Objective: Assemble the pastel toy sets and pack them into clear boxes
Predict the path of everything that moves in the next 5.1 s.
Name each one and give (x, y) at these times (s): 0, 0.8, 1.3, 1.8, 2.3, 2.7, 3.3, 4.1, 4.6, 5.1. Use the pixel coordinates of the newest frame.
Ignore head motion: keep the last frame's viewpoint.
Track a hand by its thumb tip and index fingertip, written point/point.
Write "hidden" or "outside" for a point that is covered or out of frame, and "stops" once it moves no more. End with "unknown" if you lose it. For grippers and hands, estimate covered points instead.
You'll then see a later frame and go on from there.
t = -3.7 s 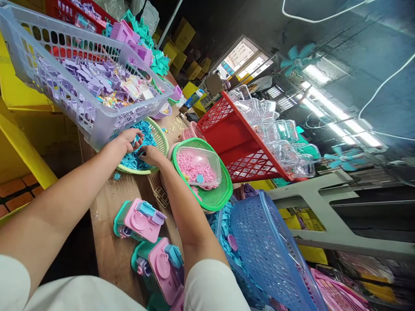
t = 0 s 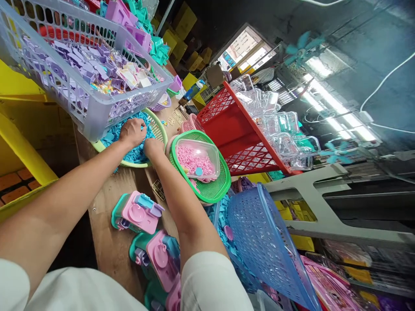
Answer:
handful of small blue plastic pieces: (141, 130) (174, 242) outside outside outside outside outside outside outside outside
right hand: (144, 150)/(145, 145) outside outside outside outside outside outside outside outside outside

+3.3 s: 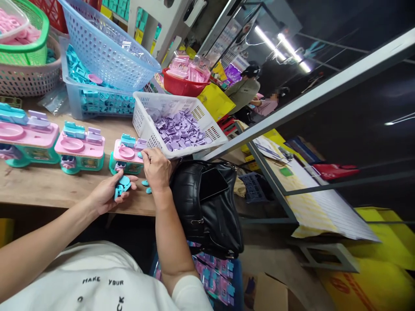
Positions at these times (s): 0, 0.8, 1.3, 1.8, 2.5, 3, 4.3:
handful of small blue plastic pieces: (122, 186) (130, 187) (122, 187) (131, 182) (136, 182) (123, 182) (82, 185)
left hand: (123, 172)/(135, 178) (141, 176)/(140, 186) (135, 179)/(132, 185) (140, 177)/(147, 178) (141, 175)/(149, 173) (135, 169)/(141, 173) (91, 175)/(95, 170)
right hand: (142, 151)/(139, 155) (141, 157)/(137, 157) (135, 183)/(126, 177) (143, 165)/(139, 158) (142, 157)/(140, 153) (144, 167)/(143, 158) (90, 149)/(91, 155)

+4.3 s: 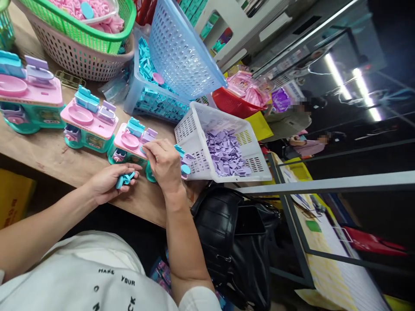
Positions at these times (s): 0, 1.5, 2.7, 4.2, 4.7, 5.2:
handful of small blue plastic pieces: (125, 180) hidden (126, 177) (68, 162) (79, 175) (76, 175)
round blue toy lid: hidden hidden hidden hidden (86, 161) (110, 127)
left hand: (137, 172)/(140, 167) (148, 167)/(138, 176) (138, 163)/(142, 167) (61, 139)/(80, 140) (72, 145)/(95, 147) (85, 152)/(92, 156)
right hand: (143, 146)/(140, 150) (146, 175)/(141, 165) (146, 151)/(143, 151) (94, 125)/(101, 131) (86, 166)/(88, 162) (101, 124)/(105, 128)

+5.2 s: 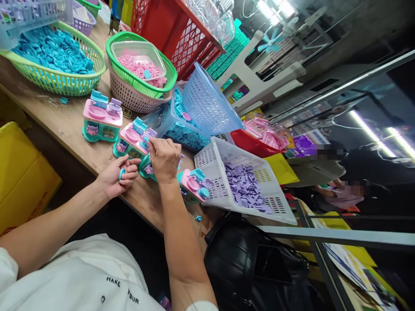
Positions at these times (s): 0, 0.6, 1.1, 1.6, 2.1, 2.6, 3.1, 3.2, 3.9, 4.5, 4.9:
handful of small blue plastic pieces: (122, 174) (124, 169) (133, 178) (159, 199) (126, 158) (89, 112) (91, 111) hidden hidden hidden hidden
small round blue toy piece: (198, 219) (198, 219) (202, 216) (164, 193) hidden hidden hidden hidden hidden hidden hidden
left hand: (130, 158)/(138, 161) (127, 154)/(136, 157) (137, 173)/(141, 164) (175, 196)/(168, 196) (109, 119)/(116, 119) (96, 105)/(100, 99) (96, 108)/(99, 94) (99, 102)/(100, 88) (111, 110)/(107, 87) (105, 118)/(103, 94) (99, 107)/(102, 92)
right hand: (147, 140)/(147, 143) (145, 145)/(144, 150) (211, 218)/(208, 212) (171, 199)/(167, 197) (115, 114)/(110, 117) (113, 115)/(109, 118) (110, 114)/(106, 114) (101, 116)/(92, 105) (116, 113)/(116, 116) (108, 117)/(109, 122) (107, 110)/(110, 116)

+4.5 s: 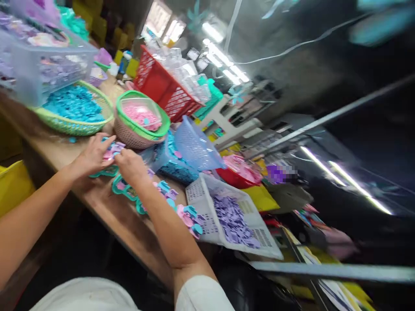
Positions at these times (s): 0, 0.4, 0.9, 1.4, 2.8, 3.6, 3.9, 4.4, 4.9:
pink and teal toy kitchen set: (189, 220) (189, 220) (189, 220) (189, 220) (200, 248) stops
clear plastic box cover: hidden hidden hidden (263, 251) (213, 248) (212, 246) stops
left hand: (115, 157)/(117, 138) (113, 151)/(116, 137) (191, 166)/(194, 159) (178, 193)/(185, 191) (196, 266)/(206, 233) (197, 263)/(204, 236) stops
right hand: (119, 158)/(118, 161) (121, 155)/(122, 159) (205, 146)/(212, 143) (240, 243)/(270, 227) (198, 266)/(210, 224) (198, 261)/(208, 224) (198, 264)/(206, 225) (199, 260)/(202, 227) (198, 261)/(201, 227)

